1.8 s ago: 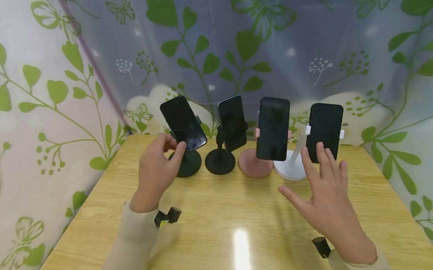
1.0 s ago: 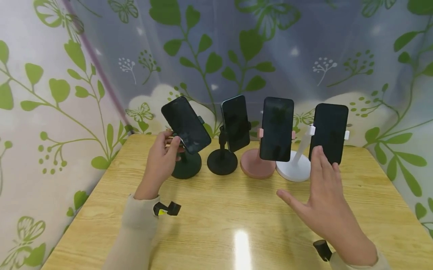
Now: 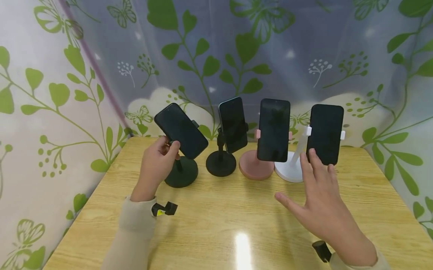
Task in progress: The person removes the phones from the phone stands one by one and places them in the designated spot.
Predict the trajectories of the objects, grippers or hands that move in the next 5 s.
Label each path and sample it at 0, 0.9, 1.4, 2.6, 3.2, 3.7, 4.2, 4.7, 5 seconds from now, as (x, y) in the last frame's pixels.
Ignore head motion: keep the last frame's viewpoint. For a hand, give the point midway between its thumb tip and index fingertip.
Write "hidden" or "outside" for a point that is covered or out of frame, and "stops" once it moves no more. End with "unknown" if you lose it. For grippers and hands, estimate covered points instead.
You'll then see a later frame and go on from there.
black smartphone: (181, 130) (191, 145) (197, 148) (259, 199) (263, 186) (263, 187) (262, 187) (264, 183) (264, 182)
dark green phone stand: (181, 165) (185, 176) (187, 189) (233, 220) (238, 208) (238, 209) (238, 209) (239, 207) (240, 206)
left hand: (179, 145) (186, 160) (190, 163) (244, 201) (244, 186) stops
right hand: (286, 171) (283, 175) (283, 175) (275, 200) (276, 188) (276, 189) (277, 192) (277, 187) (278, 187)

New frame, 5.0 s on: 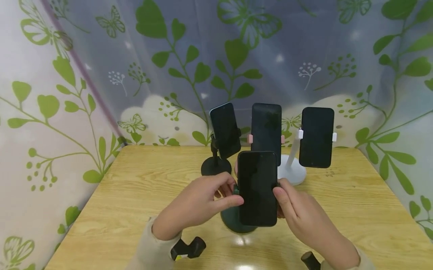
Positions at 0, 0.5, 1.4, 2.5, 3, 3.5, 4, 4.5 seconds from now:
black smartphone: (258, 188) (258, 189) (259, 183) (259, 179) (259, 179) (259, 179) (261, 179) (258, 189)
dark green phone stand: (234, 214) (234, 214) (237, 212) (237, 204) stops
left hand: (238, 194) (239, 194) (241, 190) (240, 180) (239, 180) (239, 180) (241, 180) (242, 182)
right hand: (272, 192) (271, 193) (271, 187) (273, 171) (282, 169) (290, 169) (281, 164) (248, 145)

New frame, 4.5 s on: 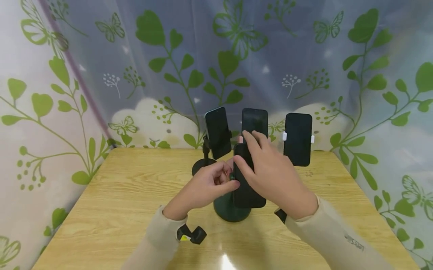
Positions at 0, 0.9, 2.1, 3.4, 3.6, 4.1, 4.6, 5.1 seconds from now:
black smartphone: (248, 184) (250, 191) (250, 192) stops
left hand: (234, 179) (241, 176) (238, 177) (242, 183) stops
right hand: (239, 145) (236, 152) (237, 147) (240, 156) (240, 156) (236, 150) stops

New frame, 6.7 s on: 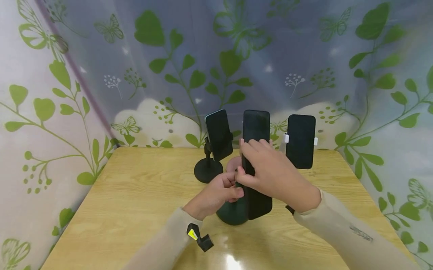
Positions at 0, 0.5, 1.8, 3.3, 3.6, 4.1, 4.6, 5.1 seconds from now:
black smartphone: (257, 195) (257, 196) (256, 196) (258, 199) (259, 202) (283, 221) (302, 221) (315, 225)
left hand: (244, 186) (241, 187) (241, 184) (246, 176) stops
right hand: (239, 158) (240, 163) (239, 164) (241, 167) (247, 169) (278, 196) (302, 197) (303, 198)

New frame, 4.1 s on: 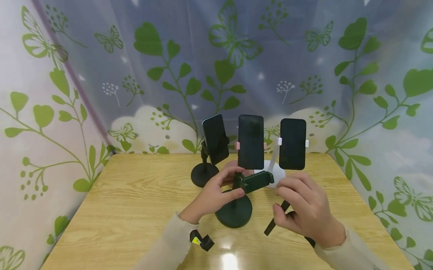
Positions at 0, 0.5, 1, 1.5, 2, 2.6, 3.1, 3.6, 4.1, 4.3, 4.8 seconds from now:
black smartphone: (278, 216) (297, 218) (309, 224) (311, 225) (309, 222) (308, 221) (306, 220) (306, 221) (307, 222) (307, 221) (300, 214)
right hand: (273, 194) (296, 196) (297, 198) (295, 198) (289, 194) (286, 194) (284, 196) (283, 198) (283, 199) (282, 197) (272, 179)

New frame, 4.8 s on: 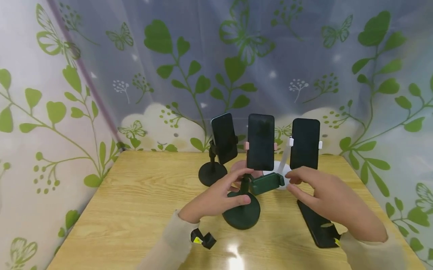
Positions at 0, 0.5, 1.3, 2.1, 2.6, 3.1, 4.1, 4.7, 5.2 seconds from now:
dark green phone stand: (244, 194) (242, 193) (247, 198) (247, 207) (212, 213) (179, 169) (182, 154) stops
left hand: (251, 180) (249, 179) (249, 186) (246, 190) (206, 174) (167, 144) (163, 141) (205, 167) (211, 171)
right hand: (283, 181) (276, 164) (298, 159) (297, 159) (295, 160) (293, 159) (291, 164) (284, 165) (274, 169)

